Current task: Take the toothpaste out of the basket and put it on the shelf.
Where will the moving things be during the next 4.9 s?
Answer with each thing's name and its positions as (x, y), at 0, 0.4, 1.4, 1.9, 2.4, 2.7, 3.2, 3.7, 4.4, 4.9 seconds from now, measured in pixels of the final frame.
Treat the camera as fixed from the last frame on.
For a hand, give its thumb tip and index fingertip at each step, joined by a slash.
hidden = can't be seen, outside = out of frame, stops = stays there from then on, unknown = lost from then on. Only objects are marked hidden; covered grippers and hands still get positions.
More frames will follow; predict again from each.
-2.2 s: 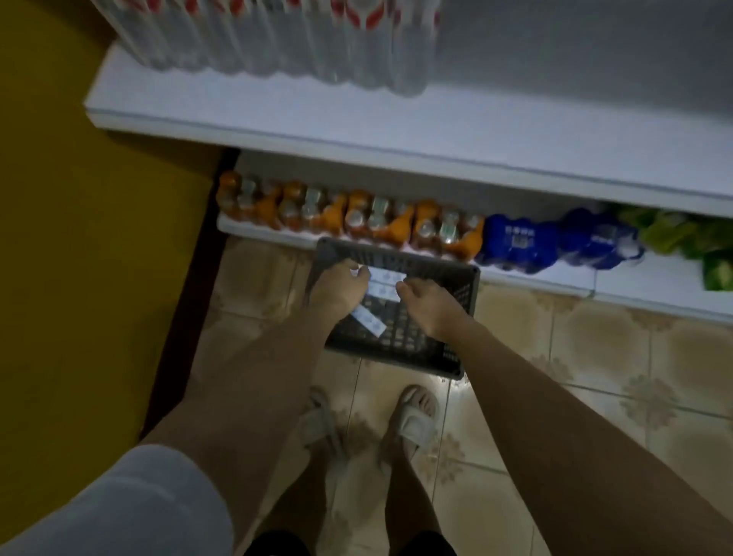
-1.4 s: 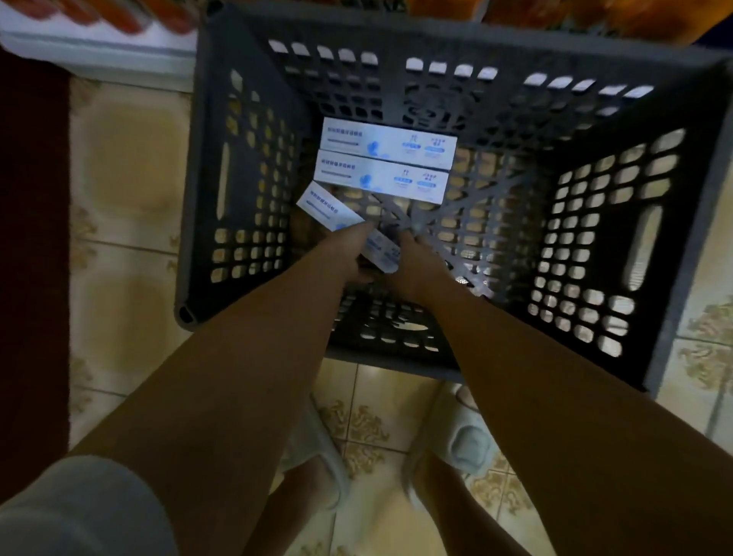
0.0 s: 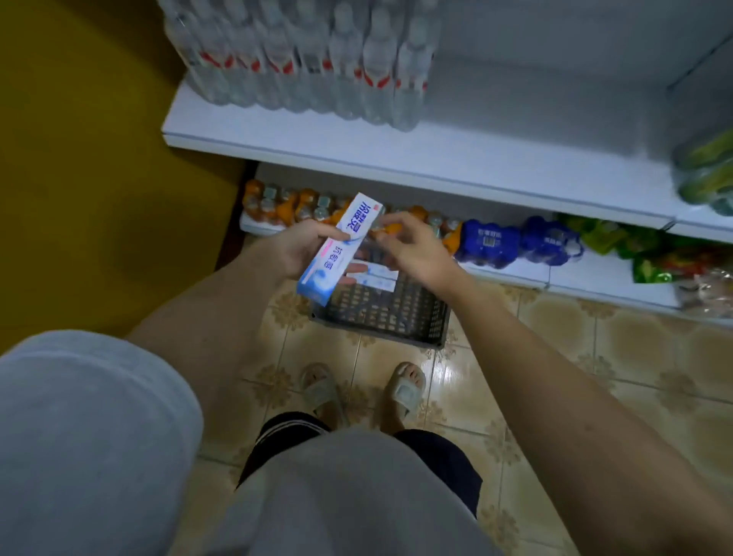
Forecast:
white toothpaste box: (340, 249) (334, 191) hidden hidden hidden hidden hidden hidden hidden hidden
left hand: (351, 243)/(362, 246) (341, 197)/(360, 170) unknown
right hand: (384, 239)/(385, 227) (365, 202)/(374, 195) unknown

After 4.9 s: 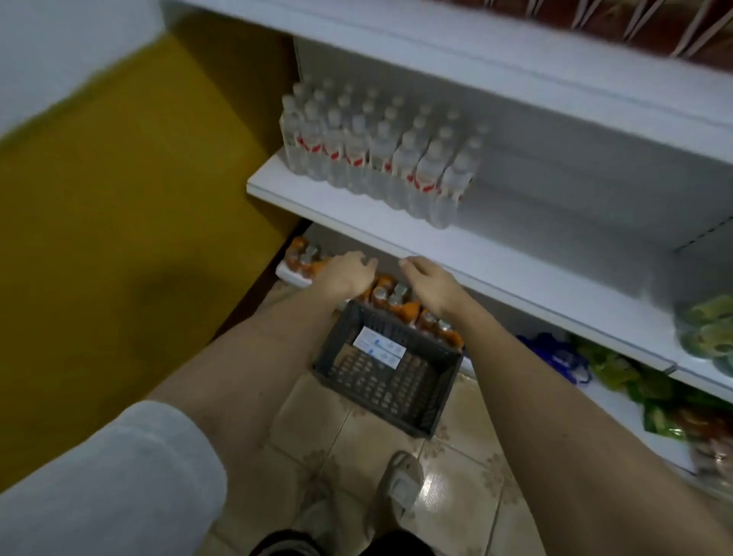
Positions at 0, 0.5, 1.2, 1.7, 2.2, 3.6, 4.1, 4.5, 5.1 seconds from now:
white toothpaste box: (377, 352) (377, 352) (377, 355) (387, 360) (406, 322) (494, 121) hidden hidden outside
left hand: (375, 259)/(363, 265) (370, 349)/(368, 351) (359, 342)/(357, 344) (365, 347)/(364, 349) (376, 293)/(372, 302) (456, 94)/(455, 96) unknown
right hand: (402, 256)/(401, 259) (394, 349)/(392, 354) (395, 367)/(392, 370) (408, 368)/(413, 370) (434, 343)/(444, 335) (569, 138)/(566, 123) unknown

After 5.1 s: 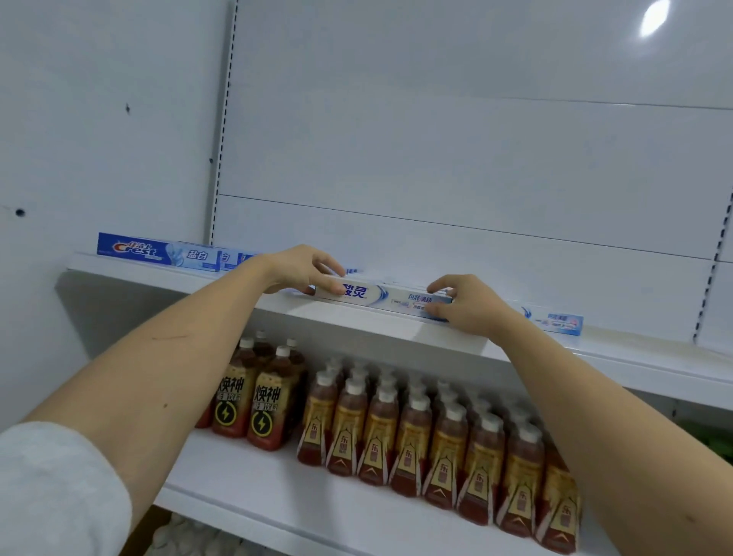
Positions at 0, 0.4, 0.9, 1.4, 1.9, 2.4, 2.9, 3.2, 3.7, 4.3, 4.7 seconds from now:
left hand: (344, 290)/(346, 277) (351, 293)/(348, 271) (333, 328)/(311, 288) (316, 452)/(291, 432) outside outside outside outside outside outside outside
right hand: (427, 303)/(428, 288) (448, 304)/(439, 283) (426, 310)/(421, 288) (343, 472)/(340, 454) outside outside outside outside outside outside outside

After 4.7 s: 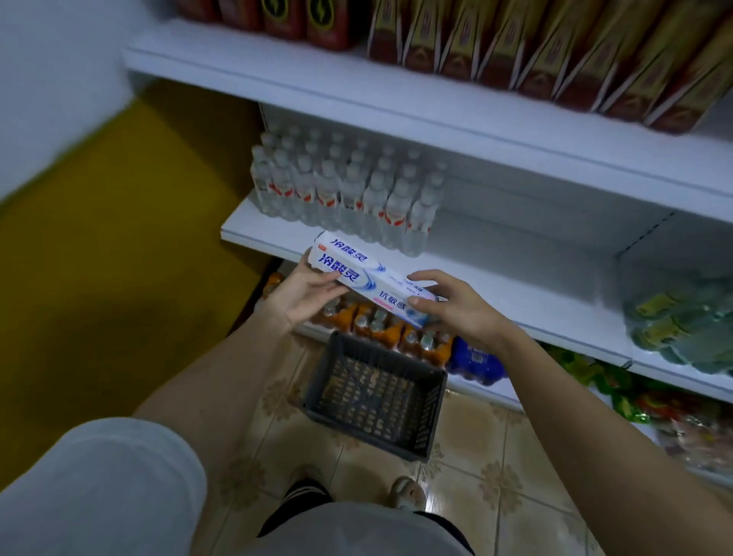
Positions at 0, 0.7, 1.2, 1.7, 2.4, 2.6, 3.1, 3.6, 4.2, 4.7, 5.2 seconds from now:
white toothpaste box: (376, 281) (425, 112) outside outside outside outside outside outside outside hidden hidden
left hand: (341, 280)/(336, 249) (360, 79)/(378, 72) outside outside outside outside unknown
right hand: (410, 298)/(410, 279) (474, 144)/(485, 97) unknown

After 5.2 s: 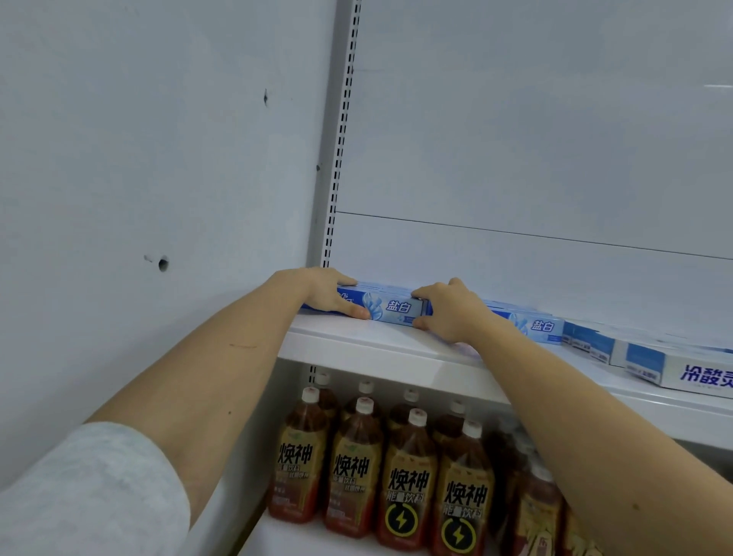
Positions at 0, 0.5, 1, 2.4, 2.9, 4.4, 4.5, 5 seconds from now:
left hand: (370, 313)/(354, 281) (370, 313)/(357, 281) (350, 241)/(329, 266) (353, 258)/(334, 284) (406, 238)/(388, 241) (456, 289)/(447, 290) (451, 301)/(445, 294) (451, 283)/(439, 279)
right hand: (412, 316)/(413, 296) (457, 268)/(450, 263) (392, 312)/(403, 281) (401, 281)/(402, 293) (451, 244)/(457, 252) (545, 321)/(536, 312) (543, 317)/(535, 309) (548, 276)/(536, 276)

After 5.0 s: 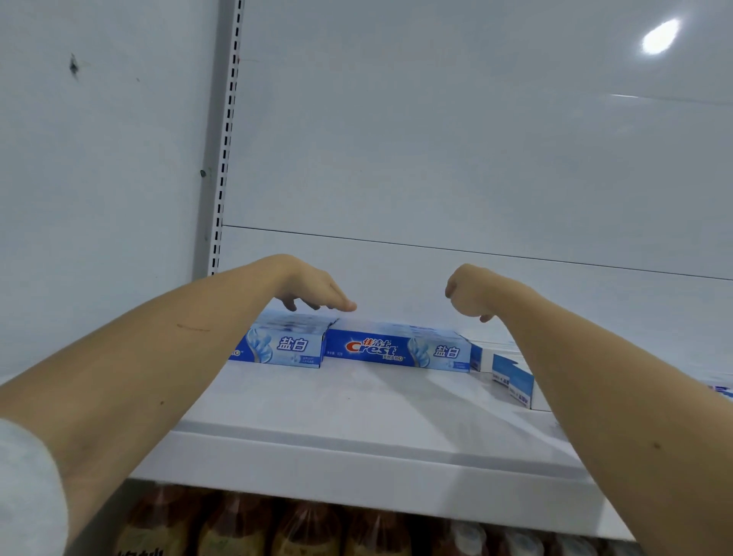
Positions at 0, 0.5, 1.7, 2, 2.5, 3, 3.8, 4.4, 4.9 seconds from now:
blue Crest toothpaste box: (266, 345) (266, 345) (274, 350) (398, 357) (402, 355) stops
left hand: (355, 309)/(346, 303) (359, 309)/(347, 316) (214, 325)/(197, 330) (311, 332)/(312, 317) (341, 343)/(348, 327) (336, 329)/(343, 319) (344, 351)/(345, 316) (276, 259)/(243, 268) (274, 304)/(224, 312)
right hand: (465, 295)/(454, 295) (419, 323)/(424, 338) (312, 361)/(339, 343) (383, 353)/(391, 337) (398, 350)/(403, 330) (477, 351)/(469, 335) (434, 366)/(430, 337) (429, 312)/(449, 326) (427, 323)/(444, 342)

